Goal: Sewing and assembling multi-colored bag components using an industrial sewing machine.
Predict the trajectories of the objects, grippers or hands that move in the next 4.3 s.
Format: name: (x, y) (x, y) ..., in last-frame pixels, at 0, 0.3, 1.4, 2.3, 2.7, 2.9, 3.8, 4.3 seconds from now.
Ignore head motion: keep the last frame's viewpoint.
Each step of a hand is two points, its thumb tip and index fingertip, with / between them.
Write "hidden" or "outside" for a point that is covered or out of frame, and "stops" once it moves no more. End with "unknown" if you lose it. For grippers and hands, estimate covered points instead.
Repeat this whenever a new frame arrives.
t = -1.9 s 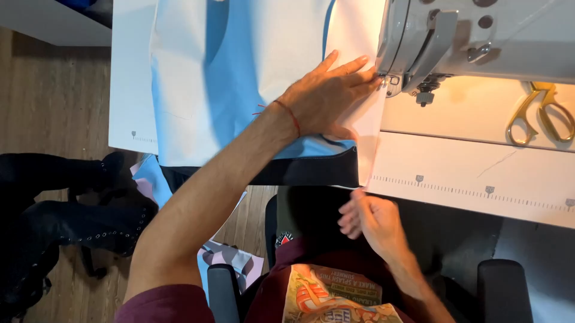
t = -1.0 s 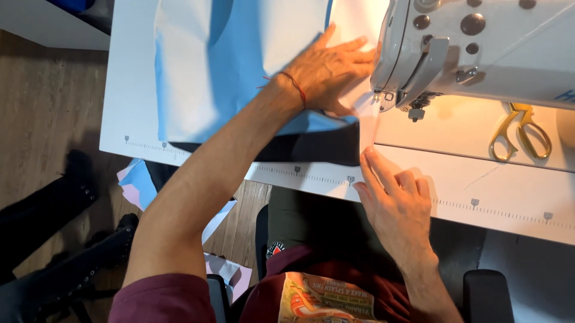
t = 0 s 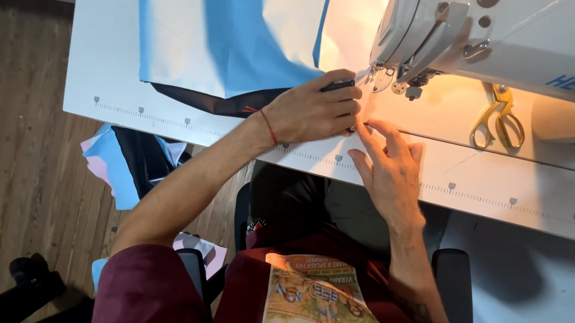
blue, pink, white and black fabric bag: (256, 47) (250, 44) (240, 34) (241, 30) (248, 29) (245, 31) (240, 30) (229, 25)
left hand: (349, 126)/(348, 113) (348, 122)/(344, 114) (340, 116)/(336, 109) (335, 116)/(330, 113) (340, 119)/(335, 116) (339, 117)/(337, 113) (342, 103)/(338, 99) (342, 85)/(336, 84)
right hand: (350, 154)/(360, 126) (347, 154)/(358, 130) (341, 147)/(348, 134) (353, 139)/(359, 118) (354, 142)/(357, 116) (356, 140)/(358, 113) (355, 128)/(358, 98) (544, 165)/(553, 169)

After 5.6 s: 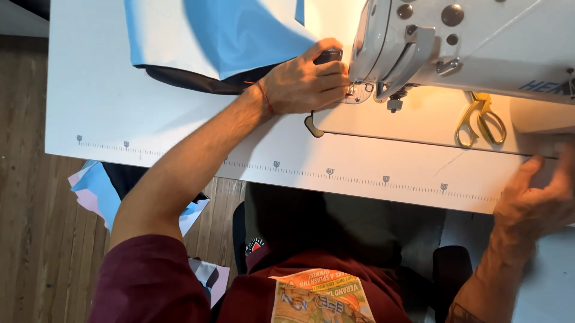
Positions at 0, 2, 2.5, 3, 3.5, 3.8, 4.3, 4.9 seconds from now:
blue, pink, white and black fabric bag: (238, 38) (259, 77) (263, 43) (256, 43) (211, 71) (227, 72) (245, 76) (255, 54)
gold-handled scissors: (480, 108) (480, 108) (480, 108) (480, 108) outside outside outside (363, 60)
left hand: (345, 91)/(333, 89) (365, 114)/(354, 103) (354, 62)/(345, 54) (332, 45)/(328, 46) (337, 45)/(334, 45) (337, 38)/(336, 39) (331, 28)/(337, 22) (351, 46)/(350, 39)

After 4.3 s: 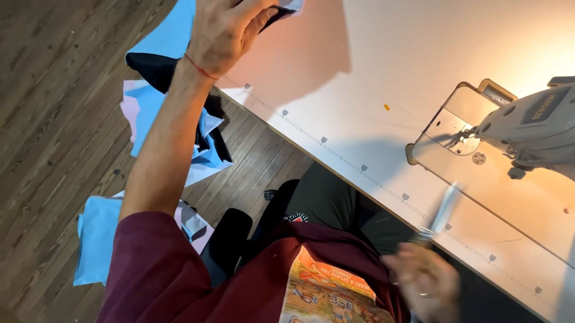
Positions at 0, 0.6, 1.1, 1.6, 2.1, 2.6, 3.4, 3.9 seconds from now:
blue, pink, white and black fabric bag: (180, 31) (199, 15) (206, 22) (247, 34) (276, 26) outside (288, 31) (288, 31)
gold-handled scissors: (431, 231) (287, 61) (332, 78) (422, 96) (388, 19) (321, 94) (248, 197) (232, 186)
left hand: (264, 14)/(267, 9) (278, 39)/(278, 32) (283, 75)/(288, 74) (255, 135)/(252, 135) (235, 112)/(227, 116) (194, 59)/(196, 59) (269, 137)/(267, 129) (261, 151)/(261, 146)
right hand: (425, 270)/(411, 253) (312, 85)/(266, 89) (354, 92)/(327, 96) (392, 110)/(404, 106) outside/(421, 14) (345, 92)/(362, 85) (310, 195)/(315, 200) (292, 178)/(306, 186)

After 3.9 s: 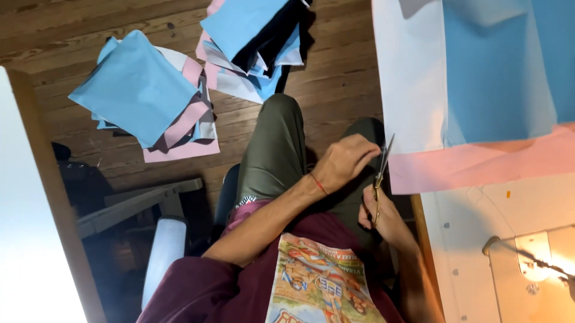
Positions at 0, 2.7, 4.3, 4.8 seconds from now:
blue, pink, white and black fabric bag: (481, 85) (471, 77) (266, 118) (224, 143)
gold-handled scissors: (378, 181) (512, 247) hidden hidden
left hand: (375, 154)/(376, 150) (386, 29)/outside (212, 178)/(201, 160) (190, 191)/(179, 178)
right hand: (366, 192)/(365, 205) (499, 257)/(525, 253) unknown

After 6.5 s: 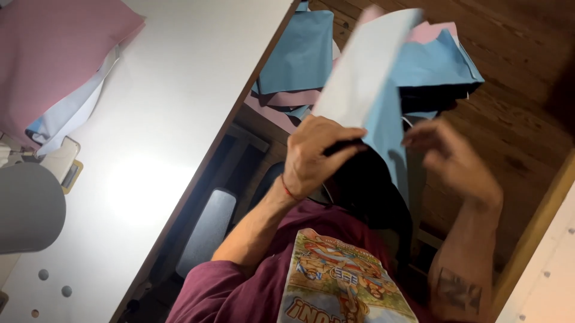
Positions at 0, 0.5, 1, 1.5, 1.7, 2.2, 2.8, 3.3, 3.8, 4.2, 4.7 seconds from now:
blue, pink, white and black fabric bag: (368, 112) (369, 119) (375, 118) (396, 124) (389, 127) (330, 136) (339, 110) (363, 121) (370, 110) (334, 99) (341, 105)
left hand: (360, 152)/(364, 136) (346, 149)/(345, 136) (356, 155)/(345, 135) (359, 158)/(350, 118) (347, 160)/(338, 115) (332, 84)/(329, 99) (279, 77)/(297, 77) (280, 95)/(286, 93) (386, 190)/(388, 127) (320, 122)/(306, 115) (362, 90)/(369, 72)
right hand: (421, 158)/(413, 137) (394, 146)/(400, 139) (410, 148)/(413, 133) (427, 155)/(437, 152) (411, 166)/(428, 159) (282, 207)/(280, 185) (390, 146)/(394, 139) (405, 131)/(420, 123) (469, 173)/(446, 168) (409, 124)/(402, 122) (409, 137)/(405, 134)

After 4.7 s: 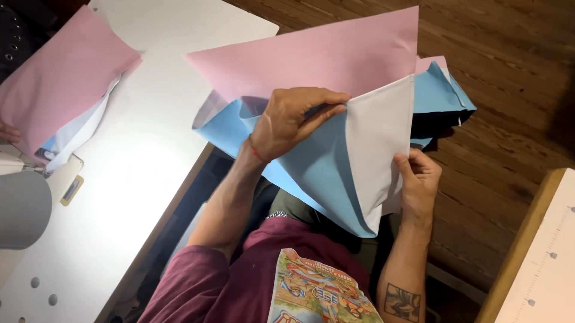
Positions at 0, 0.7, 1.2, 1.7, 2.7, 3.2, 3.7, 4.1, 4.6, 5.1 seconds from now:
blue, pink, white and black fabric bag: (328, 126) (325, 125) (326, 127) (325, 132) (355, 132) (434, 147) (422, 153) (416, 159) (424, 163) (445, 166)
gold-handled scissors: hidden hidden hidden hidden hidden hidden hidden outside (540, 298) hidden
left hand: (342, 112)/(347, 97) (332, 102)/(329, 96) (332, 97)/(321, 94) (331, 102)/(322, 101) (395, 160)/(389, 167) (470, 190)/(467, 193) (491, 209)/(486, 202) (496, 244)/(485, 230) (502, 262)/(507, 258) (527, 278)/(523, 264)
right hand: (396, 155)/(393, 153) (396, 161)/(395, 159) (396, 164)/(396, 159) (392, 171)/(391, 167) (486, 251)/(512, 235) unknown

